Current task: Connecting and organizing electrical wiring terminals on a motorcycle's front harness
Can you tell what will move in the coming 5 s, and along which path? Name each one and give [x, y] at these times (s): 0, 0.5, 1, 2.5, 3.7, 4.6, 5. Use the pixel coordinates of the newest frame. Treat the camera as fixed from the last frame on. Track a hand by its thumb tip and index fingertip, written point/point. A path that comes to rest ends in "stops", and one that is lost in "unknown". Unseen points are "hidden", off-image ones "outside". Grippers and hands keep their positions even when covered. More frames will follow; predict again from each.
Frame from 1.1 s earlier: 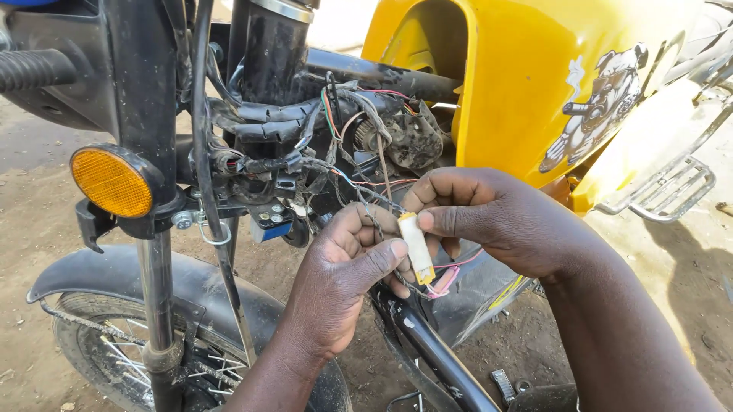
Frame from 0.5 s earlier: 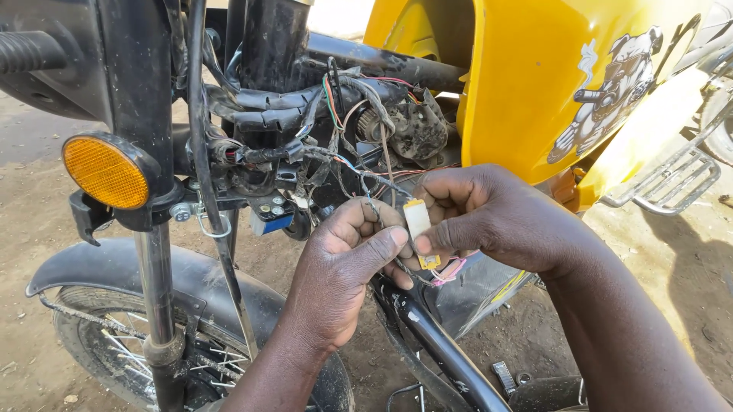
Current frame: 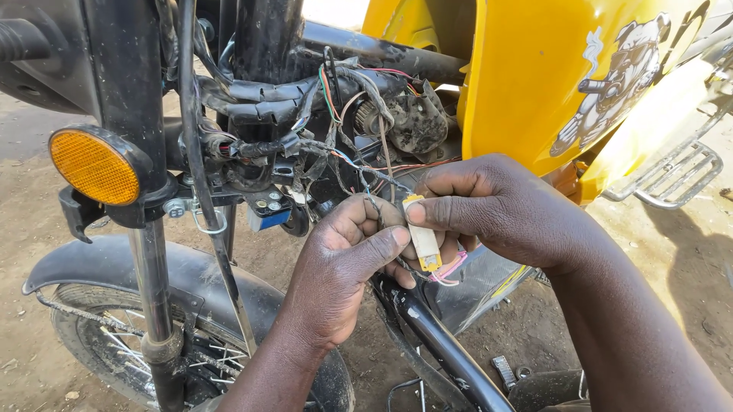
yellow and white wired LED module: [423, 235] [419, 203] [374, 186] [386, 193] [401, 192] [405, 186] [418, 191]
pink wired LED module: [451, 267] [445, 267] [455, 271] [539, 218] hidden hidden hidden
left hand: [408, 235]/[402, 237] [419, 264]/[417, 258] [386, 225]/[379, 216] [396, 234]/[376, 166] [391, 231]/[400, 179] [379, 224]/[376, 177] [399, 227]/[404, 207]
right hand: [407, 216]/[419, 238] [413, 195]/[429, 211] [456, 256]/[432, 272] [521, 248]/[503, 227] [415, 16]/[379, 7] [395, 29]/[379, 29] [374, 42]/[358, 50]

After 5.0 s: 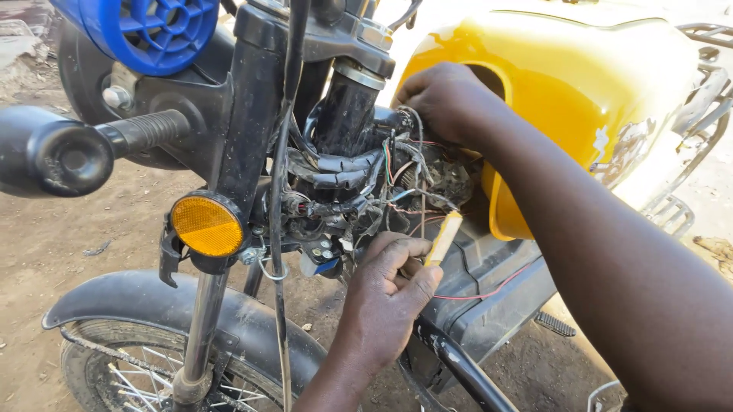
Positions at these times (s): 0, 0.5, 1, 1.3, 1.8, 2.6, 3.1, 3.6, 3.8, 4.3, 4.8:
yellow and white wired LED module: [443, 239] [444, 243] [400, 235] stops
left hand: [436, 274]/[439, 255] [436, 266]/[445, 236] [350, 217]/[355, 189] [345, 187]/[359, 177] [359, 192]/[371, 152] [353, 197]/[377, 153] [358, 210]/[383, 147] [439, 243]/[476, 238] [556, 411]/[558, 409] [537, 393]/[531, 381] [534, 392]/[530, 383]
right hand: [412, 113]/[396, 118] [414, 200]/[412, 151] [417, 163]/[409, 144] [400, 156]/[396, 131] [412, 155]/[396, 145] [499, 235]/[483, 224] [554, 249]/[538, 240] outside [673, 385]/[700, 347] outside outside

